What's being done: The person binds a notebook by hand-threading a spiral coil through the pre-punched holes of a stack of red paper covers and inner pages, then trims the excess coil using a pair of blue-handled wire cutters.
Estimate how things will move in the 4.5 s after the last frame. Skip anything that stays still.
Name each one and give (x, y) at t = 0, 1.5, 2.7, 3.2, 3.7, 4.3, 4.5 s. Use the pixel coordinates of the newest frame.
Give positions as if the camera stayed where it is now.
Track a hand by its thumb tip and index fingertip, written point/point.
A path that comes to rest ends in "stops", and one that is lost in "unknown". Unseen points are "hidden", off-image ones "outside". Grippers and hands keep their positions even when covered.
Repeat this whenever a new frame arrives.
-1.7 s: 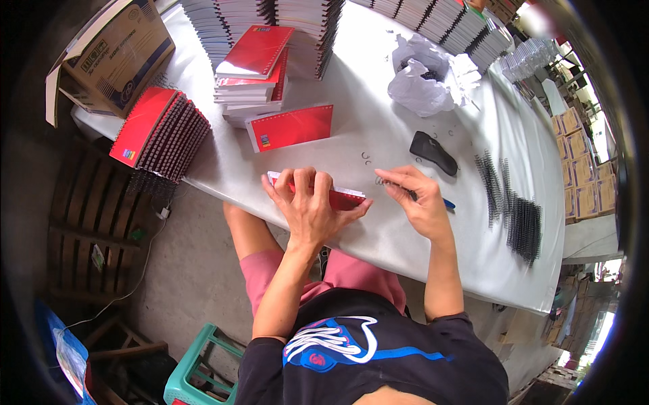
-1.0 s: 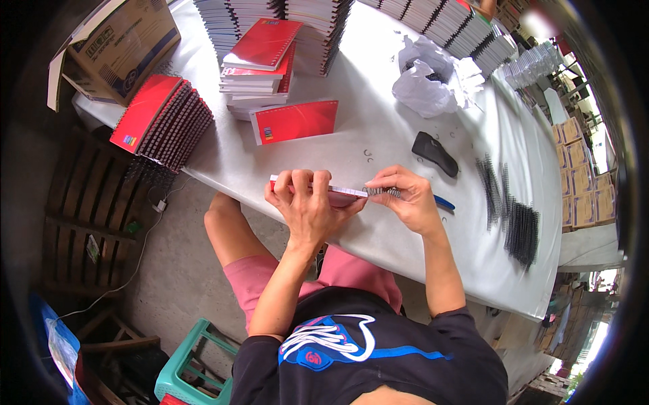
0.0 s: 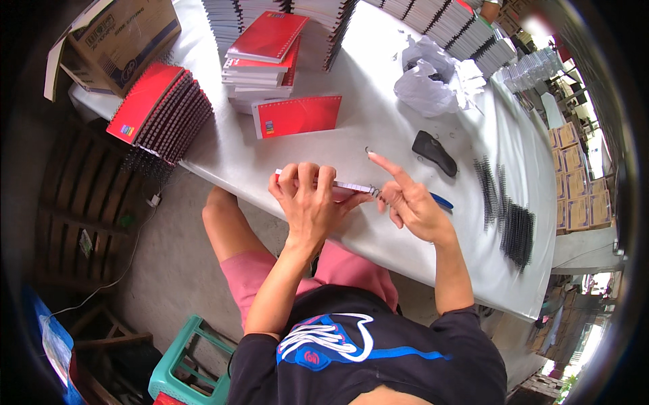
red notebook: (330, 188) (334, 190) (336, 188) (333, 168) (331, 159) (296, 171) (230, 153)
black rubber pad: (434, 153) (403, 199) (404, 147) stops
blue-handled wire cutters: (436, 201) (436, 201) (436, 201) (394, 211) (358, 224) (420, 191) (420, 191)
black spiral coil: (385, 198) (385, 207) (353, 183) (342, 166) (348, 156) (305, 164) (273, 123)
left hand: (363, 195)/(329, 178) (355, 202)/(317, 170) (327, 182)/(313, 162) (337, 186)/(320, 177) (334, 188)/(321, 182) (290, 182)/(263, 172) (149, 218)/(129, 213)
right hand: (381, 205)/(370, 177) (385, 192)/(370, 186) (426, 180)/(431, 151) (384, 228)/(387, 196) (353, 236)/(347, 204) (394, 184)/(411, 155) (263, 159)/(252, 85)

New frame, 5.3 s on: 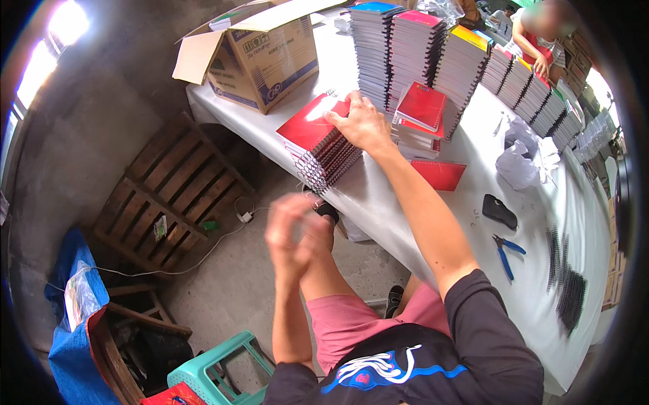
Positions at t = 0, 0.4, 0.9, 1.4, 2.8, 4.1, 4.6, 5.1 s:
red notebook: (440, 175) (440, 175) (442, 176) (450, 225) (450, 230) (454, 237) stops
black rubber pad: (499, 212) (499, 212) (499, 212) (499, 212) (499, 212) (482, 253) (477, 227) (483, 232)
black spiral coil: hidden hidden hidden (557, 252) (489, 241) (504, 271) (490, 254) (477, 243)
left hand: (318, 224)/(311, 202) (280, 130)/(276, 122) (449, 192)/(458, 166) (459, 241)/(447, 221) (469, 246)/(457, 218) (471, 251)/(449, 231) (469, 251)/(447, 218) (462, 244)/(436, 205)
right hand: (325, 115)/(350, 101) (402, 131)/(421, 96) (444, 197)/(446, 186) (552, 254)/(560, 237) (483, 246)/(478, 232) (489, 247)/(484, 237) (486, 235)/(483, 225) (474, 227)/(467, 220)

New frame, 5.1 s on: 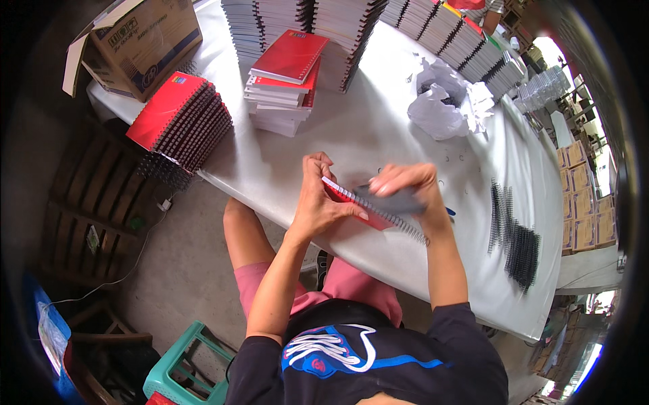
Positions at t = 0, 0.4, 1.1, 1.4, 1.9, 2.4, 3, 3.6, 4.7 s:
red notebook: (357, 206) (362, 213) (361, 184) (356, 175) (348, 161) (316, 175) (175, 103) (163, 107) (163, 107)
stack of unbound red notebooks: (285, 79) (285, 79) (285, 79) (285, 79) (285, 79) (285, 79) (285, 79) (285, 79) (322, 86)
black rubber pad: (390, 200) (347, 189) (437, 165) stops
blue-handled wire cutters: (448, 213) (448, 213) (431, 206) (380, 212) (361, 244) (450, 225) stops
black spiral coil: (383, 215) (380, 214) (371, 173) (369, 166) (361, 158) (317, 146) (185, 115) (152, 95) hidden
left hand: (367, 215)/(329, 171) (367, 217)/(325, 168) (344, 188)/(337, 174) (341, 190)/(336, 174) (346, 188)/(337, 183) (247, 181)/(252, 163) (113, 124)/(142, 107) (102, 136)/(122, 113) (277, 71)/(269, 86)
right hand: (379, 195)/(367, 188) (367, 184)/(355, 175) (419, 225)/(430, 199) (367, 236)/(368, 203) (371, 243)/(351, 221) (403, 206)/(428, 172) (187, 75)/(197, 59) (196, 81)/(206, 62) (340, 83)/(318, 84)

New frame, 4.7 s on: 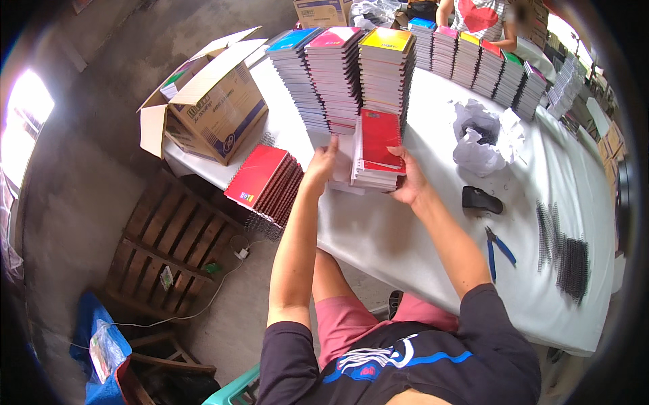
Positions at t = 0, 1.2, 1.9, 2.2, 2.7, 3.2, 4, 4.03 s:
stack of unbound red notebooks: (378, 150) (389, 214) (378, 196) (370, 199) (373, 195) stops
left hand: (340, 140)/(334, 150) (382, 235)/(322, 182) (385, 222)/(334, 184) (380, 221)/(325, 187) (381, 229)/(325, 189) (382, 222)/(390, 203) (382, 231)/(395, 210) (382, 230)/(395, 210)
right hand: (391, 147)/(374, 148) (414, 231)/(386, 186) (391, 223)/(401, 163) (391, 220)/(401, 165) (401, 238)/(417, 182) (531, 227)/(548, 206) (555, 225)/(559, 215) (557, 223)/(561, 213)

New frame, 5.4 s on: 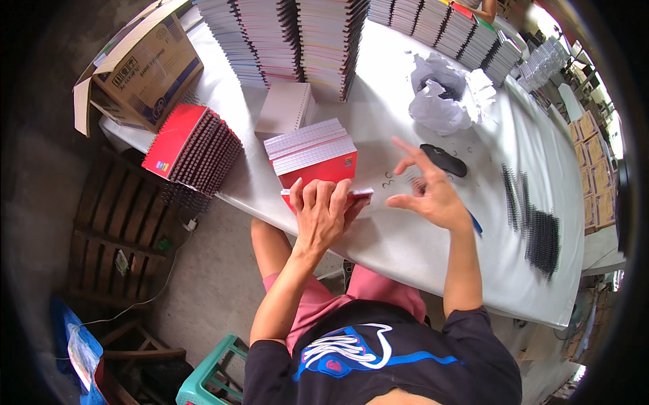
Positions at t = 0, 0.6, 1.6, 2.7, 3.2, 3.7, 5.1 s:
red notebook: (330, 202) (337, 210) (362, 225) (375, 226) (371, 219) (377, 216) (392, 205)
black rubber pad: (444, 160) (444, 160) (444, 160) (437, 238) (404, 216) (431, 215) (452, 182)
blue-handled wire cutters: (474, 223) (474, 223) (474, 223) (474, 223) (474, 223) hidden (454, 219)
black spiral coil: (414, 182) (406, 194) (423, 234) (439, 246) (438, 245) (425, 241) (403, 200)
left hand: (361, 200)/(348, 180) (371, 208)/(351, 194) (396, 233)/(371, 223) (394, 231)/(365, 216) (400, 233)/(368, 212) (401, 233)/(367, 201) (383, 205)/(370, 200)
right hand: (395, 190)/(390, 153) (396, 202)/(390, 189) (414, 242)/(408, 219) (434, 237)/(436, 230) (425, 221)/(411, 211) (424, 219)/(424, 207) (447, 234)/(464, 208)

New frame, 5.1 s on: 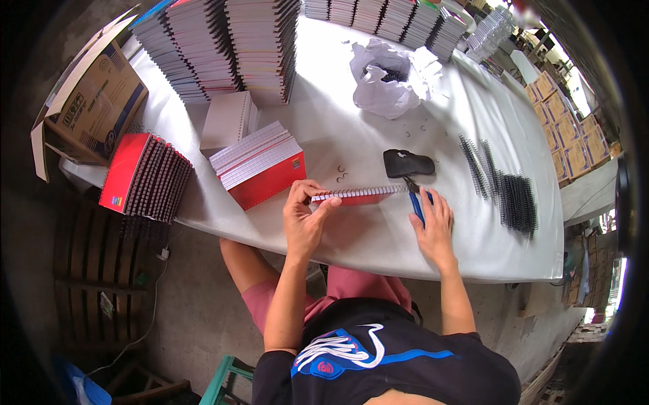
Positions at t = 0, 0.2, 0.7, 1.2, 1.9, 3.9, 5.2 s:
red notebook: (350, 198) (348, 191) (343, 190) (329, 183) (134, 143) (120, 169) (120, 169)
blue-handled wire cutters: (418, 200) (436, 189) (362, 226) (382, 225) (426, 209) stops
black spiral coil: (360, 191) (350, 187) (349, 180) (335, 173) (110, 130) hidden hidden
left hand: (340, 201)/(326, 198) (340, 200)/(323, 200) (340, 207)/(329, 196) (332, 196)/(313, 196) (65, 255)/(68, 226) (301, 171)/(302, 147) (289, 197)/(284, 167)
right hand: (414, 216)/(427, 187) (433, 203)/(448, 175) (360, 244)/(352, 216) (380, 237)/(374, 204) (152, 97)/(149, 82) unknown

